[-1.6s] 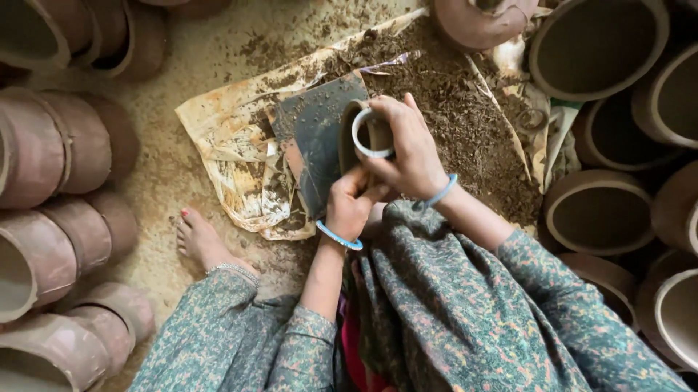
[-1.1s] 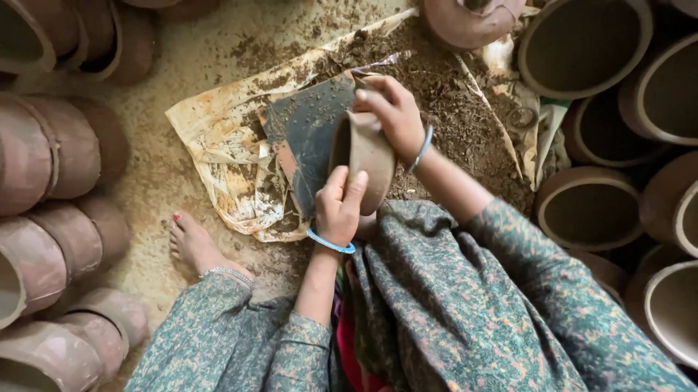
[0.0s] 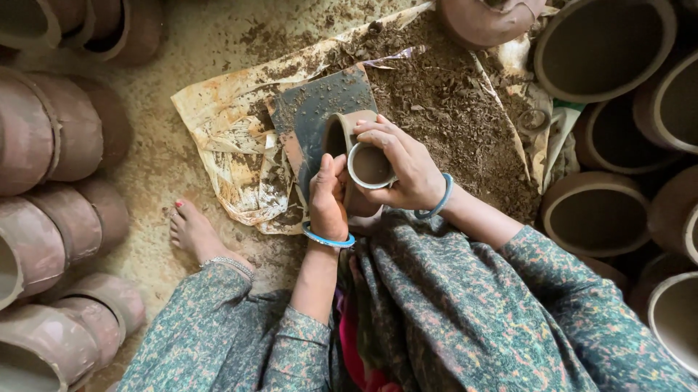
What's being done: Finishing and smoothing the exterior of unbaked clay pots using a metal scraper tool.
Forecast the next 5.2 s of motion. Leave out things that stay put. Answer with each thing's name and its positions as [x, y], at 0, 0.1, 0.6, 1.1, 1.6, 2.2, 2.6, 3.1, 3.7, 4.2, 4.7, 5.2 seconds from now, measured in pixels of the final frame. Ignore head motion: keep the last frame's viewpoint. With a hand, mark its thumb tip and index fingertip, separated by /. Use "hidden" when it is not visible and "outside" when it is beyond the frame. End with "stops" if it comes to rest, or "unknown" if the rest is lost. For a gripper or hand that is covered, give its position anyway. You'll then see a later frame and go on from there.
unbaked clay pot: [352, 152] [353, 152] [354, 155] [353, 151] [352, 149] [387, 168] [383, 158] [349, 144] [355, 164] [345, 147] [345, 153] [380, 166]
metal ring scraper: [372, 164] [373, 164] [384, 175] [378, 172] [367, 213] [371, 215] [374, 217] [378, 219] [363, 106] [379, 218] [357, 136] hidden
left hand: [321, 157]/[359, 151] [324, 156]/[360, 153] [348, 158]/[358, 172] [317, 154]/[365, 142] [281, 159]/[348, 138] [354, 187]/[363, 184] [367, 150]/[368, 174] [292, 144]/[307, 125] [329, 155]/[339, 181] [285, 146]/[299, 123] [321, 152]/[337, 163] [363, 175]/[358, 191]
right hand: [364, 186]/[362, 137] [365, 186]/[362, 138] [380, 195]/[374, 147] [367, 187]/[372, 142] [367, 229]/[355, 191] [399, 114]/[385, 128] [405, 95]/[400, 73] [373, 228]/[371, 192] [351, 129]/[358, 77] [364, 223]/[368, 184] [336, 157]/[355, 89] [383, 115]/[363, 125]

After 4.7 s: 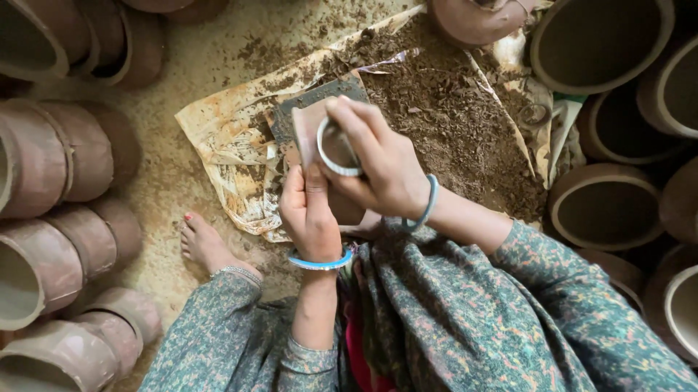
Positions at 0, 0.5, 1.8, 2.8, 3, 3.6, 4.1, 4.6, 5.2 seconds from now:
unbaked clay pot: [333, 163] [373, 172] [347, 175] [369, 165] [374, 157] [338, 164] [352, 170] [353, 171] [357, 176]
metal ring scraper: [341, 146] hidden [338, 95] [368, 84] [373, 82] [362, 194] [375, 197] [382, 200] [384, 203]
left hand: [308, 164]/[326, 174] [350, 184]/[348, 199] [317, 173]/[327, 189] [350, 183]/[348, 197] [356, 170]/[349, 193] [296, 157]/[311, 148] [310, 159]/[328, 156] [312, 160]/[330, 153] [318, 160]/[338, 153]
right hand: [323, 168]/[336, 101] [376, 119]/[357, 130] [333, 107]/[331, 88] [364, 88]/[353, 102] [378, 78]/[366, 92] [359, 219]/[342, 165] [386, 228]/[346, 173] [389, 226]/[359, 175] [398, 229]/[353, 185]

